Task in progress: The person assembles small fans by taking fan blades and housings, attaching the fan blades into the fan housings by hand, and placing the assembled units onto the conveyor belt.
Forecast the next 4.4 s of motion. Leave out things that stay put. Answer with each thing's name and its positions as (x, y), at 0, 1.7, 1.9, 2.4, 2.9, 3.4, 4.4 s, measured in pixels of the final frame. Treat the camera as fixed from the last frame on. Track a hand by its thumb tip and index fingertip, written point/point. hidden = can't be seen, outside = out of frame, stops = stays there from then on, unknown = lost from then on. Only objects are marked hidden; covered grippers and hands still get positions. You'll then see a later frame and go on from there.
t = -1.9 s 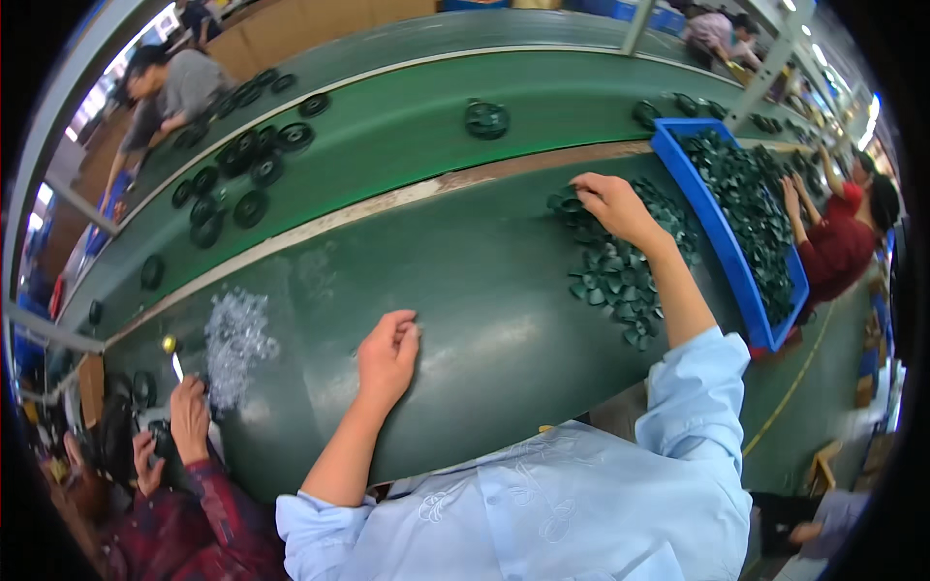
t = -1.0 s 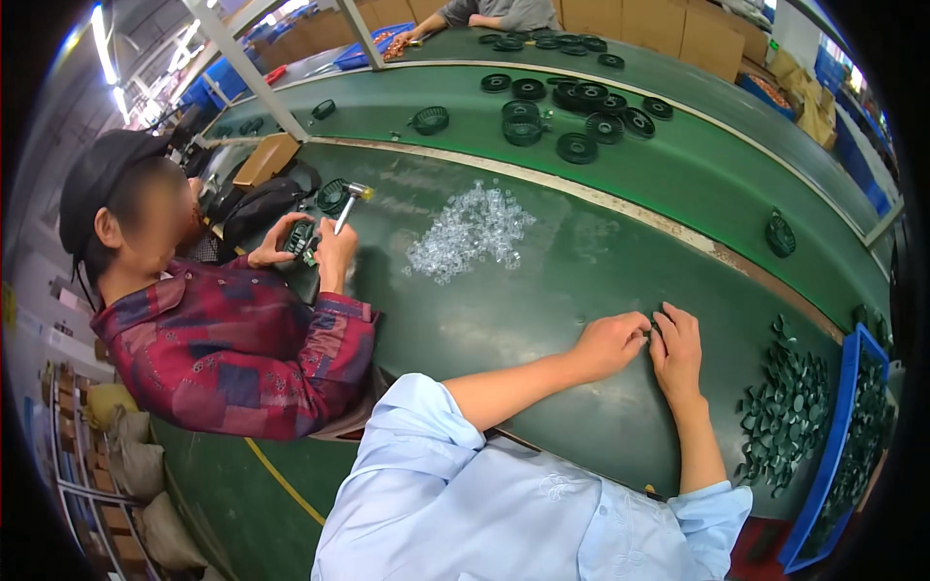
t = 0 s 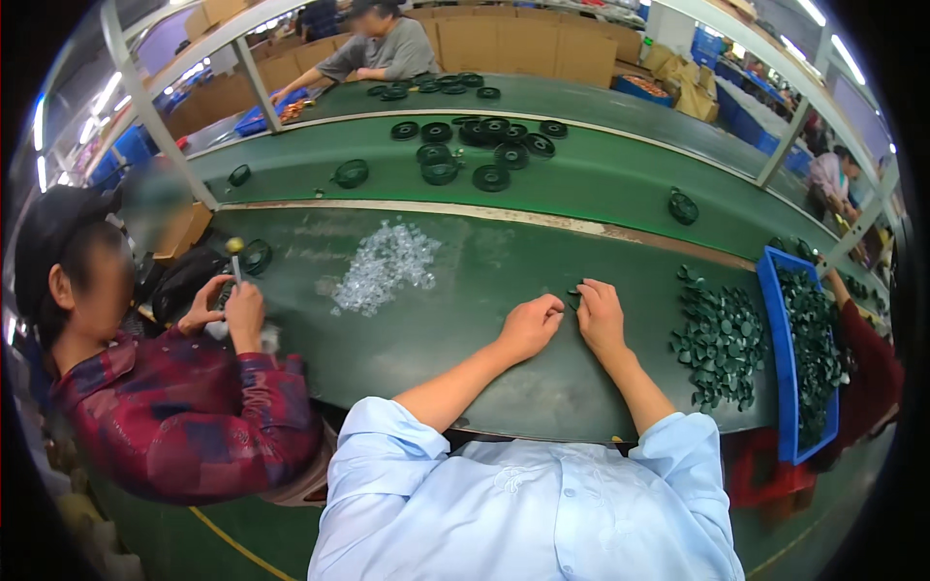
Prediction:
green fan housing: (439, 170) (439, 170) (439, 170) (503, 166) (520, 170) (538, 270) (561, 289)
green fan blade: (574, 299) (566, 312) (562, 314) (570, 314) (571, 314) (567, 315) (588, 345)
left hand: (560, 316)/(559, 308) (541, 320)/(538, 290) (538, 318)/(535, 291) (510, 178)/(489, 171) (530, 190)/(520, 188) (533, 297)/(519, 295) (550, 290)/(554, 290)
right hand: (584, 302)/(582, 287) (577, 316)/(573, 306) (575, 318)/(571, 306) (584, 316)/(579, 305) (586, 317)/(580, 307) (583, 314)/(577, 303) (600, 357)/(595, 330)

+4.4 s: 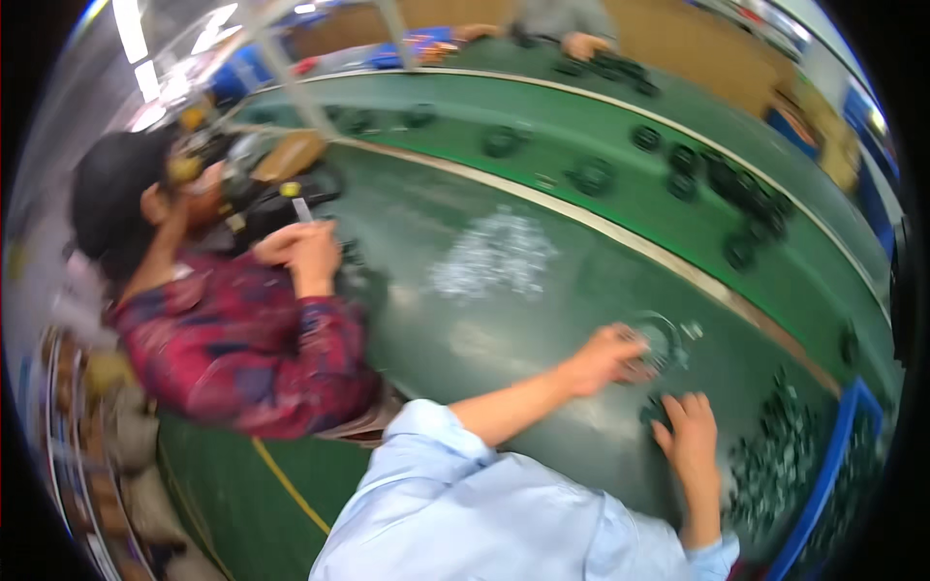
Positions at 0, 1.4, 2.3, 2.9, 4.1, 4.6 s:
green fan housing: (654, 344) (635, 359) (808, 273) stops
green fan housing: (591, 176) (591, 176) (591, 176) (588, 169) (587, 352) (608, 361)
green fan blade: (655, 413) (626, 364) hidden hidden hidden hidden
green fan blade: hidden hidden (768, 350) (648, 345) (665, 357) (625, 358)
left hand: (642, 343)/(647, 341) (617, 376)/(621, 349) (608, 341)/(609, 321) (627, 212)/(636, 185) (600, 338)/(600, 339) (593, 320)/(608, 342)
right hand: (661, 429)/(669, 400) (621, 379)/(639, 359) (769, 354)/(770, 348) (619, 367)/(624, 364) (665, 371)/(670, 362) (608, 384)/(619, 373)

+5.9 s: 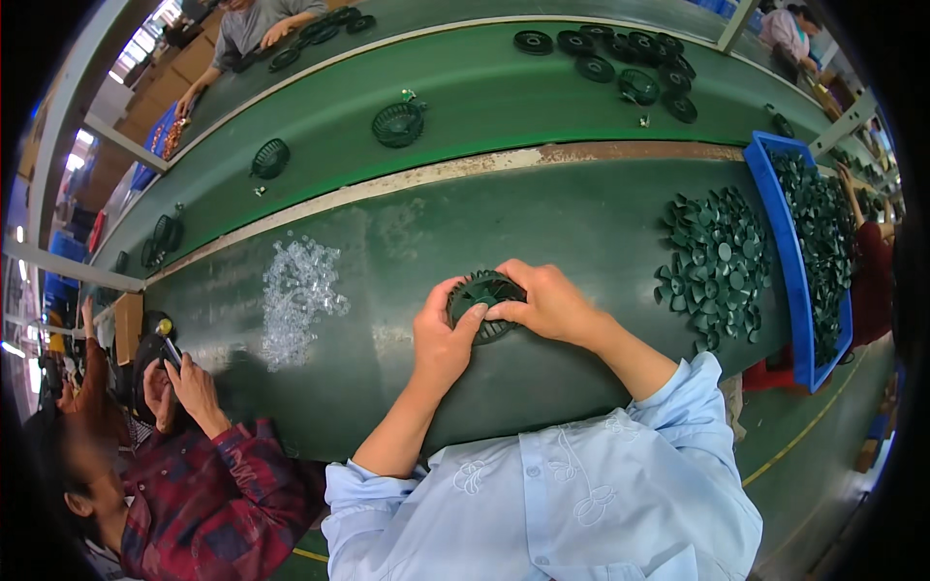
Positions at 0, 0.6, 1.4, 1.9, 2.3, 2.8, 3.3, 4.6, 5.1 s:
green fan housing: (487, 305) (632, 84) stops
green fan housing: (398, 123) (398, 123) (398, 123) (398, 123) (398, 123) (484, 156) (484, 329) (429, 299) (442, 228)
green fan blade: hidden hidden (647, 205) (557, 267) (563, 257) (562, 253) (559, 266) (426, 298) (443, 228)
left hand: (482, 306)/(468, 279) (458, 287)/(448, 268) (463, 296)/(457, 279) (469, 305)/(462, 289) (505, 191)/(506, 156) (502, 179)/(507, 157) (484, 284)/(487, 262) (459, 291)/(458, 278) (446, 277)/(434, 257)
right hand: (495, 315)/(497, 277) (575, 183)/(590, 151) (622, 210)/(632, 179) (544, 271)/(549, 245) (542, 271)/(546, 246) (542, 271)/(544, 245) (556, 264)/(555, 243) (487, 296)/(487, 254) (492, 214)/(500, 211)

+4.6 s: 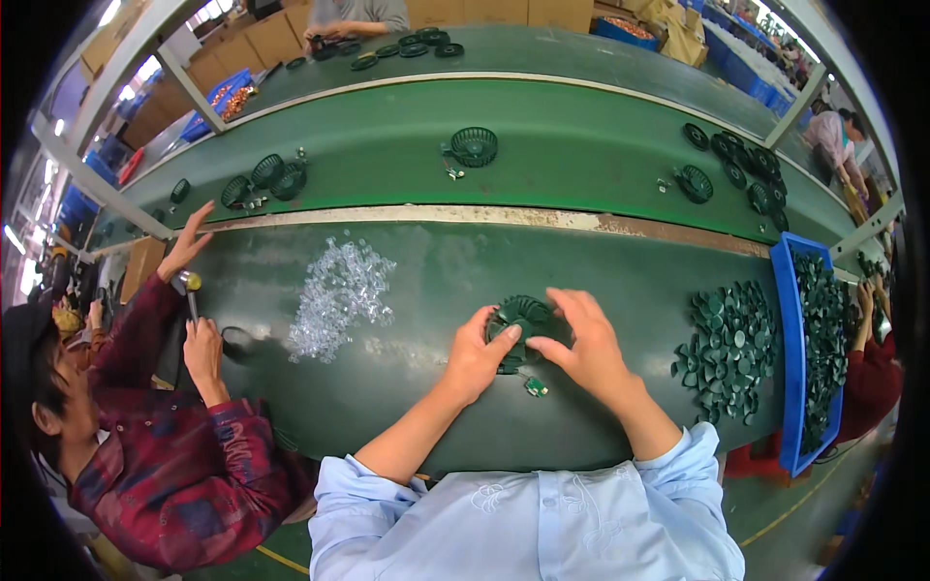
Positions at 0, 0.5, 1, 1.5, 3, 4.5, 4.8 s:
green fan housing: (520, 327) (534, 265) (682, 148) stops
green fan housing: (472, 145) (472, 145) (472, 145) (496, 181) (505, 305) (612, 175) (612, 175)
green fan blade: (517, 325) (529, 267) (571, 126) (571, 126) (571, 126) (571, 126) hidden
green fan blade: hidden hidden hidden hidden (568, 324) (615, 174) (615, 174)
left hand: (514, 326)/(512, 314) (503, 311)/(494, 289) (521, 329)/(520, 314) (512, 317)/(510, 301) (484, 294)/(507, 295) (508, 320)/(507, 306) (500, 327)/(500, 316)
right hand: (540, 336)/(551, 299) (556, 264)/(561, 263) (521, 180)/(520, 154) (529, 208)/(533, 202) (571, 336)/(575, 308) (644, 272)/(659, 245) (672, 298)/(672, 293)

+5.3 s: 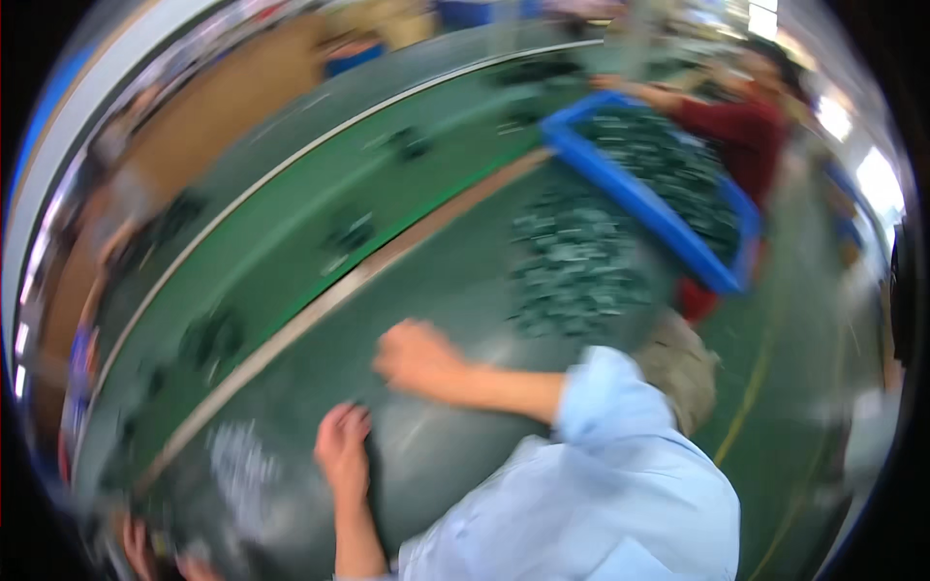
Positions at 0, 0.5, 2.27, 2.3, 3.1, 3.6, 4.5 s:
green fan housing: (222, 334) (233, 318) (379, 440) (375, 443) (386, 426) (395, 394) (389, 185)
green fan housing: (198, 344) (198, 344) (198, 344) (198, 344) (198, 344) (198, 344) (360, 419)
green fan blade: (385, 363) (400, 358) hidden hidden (370, 411) (390, 391) (403, 187)
left hand: (353, 417)/(352, 407) (273, 330)/(255, 314) (357, 415)/(370, 407) (356, 415)/(373, 408) (366, 417)/(356, 406) (355, 419)/(343, 403) (335, 419)/(324, 406)
right hand: (395, 374)/(397, 368) (407, 368)/(400, 345) (380, 403)/(382, 376) (379, 437)/(376, 414) (389, 426)/(390, 399) (400, 394)/(412, 385) (426, 274)/(423, 249)

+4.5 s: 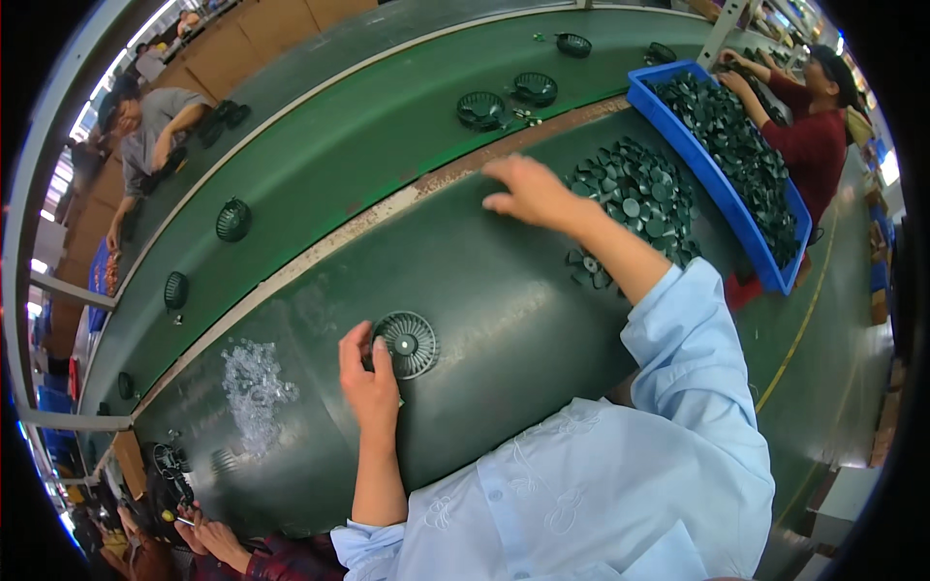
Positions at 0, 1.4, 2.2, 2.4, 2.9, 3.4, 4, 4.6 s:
green fan housing: (403, 344) (459, 297) (472, 239) (471, 232) (473, 226) (495, 225) (453, 112) (453, 112)
green fan housing: (176, 289) (176, 289) (176, 289) (176, 289) (176, 289) (176, 289) (176, 289) (226, 228)
green fan blade: hidden (610, 166) (491, 215) (490, 214) (483, 217) (499, 219) (453, 112) (453, 112)
left hand: (374, 342)/(365, 327) (399, 321)/(414, 317) (393, 307)/(415, 309) (395, 311)/(408, 310) (417, 318)/(405, 307) (437, 318)/(416, 295) (396, 340)/(387, 322) (235, 252)/(224, 230)
right hand: (492, 202)/(493, 176) (607, 193)/(594, 172) (439, 303)/(414, 288) (443, 307)/(421, 289) (433, 314)/(409, 300) (443, 323)/(438, 304) (439, 209)/(439, 204) (421, 286)/(415, 277)

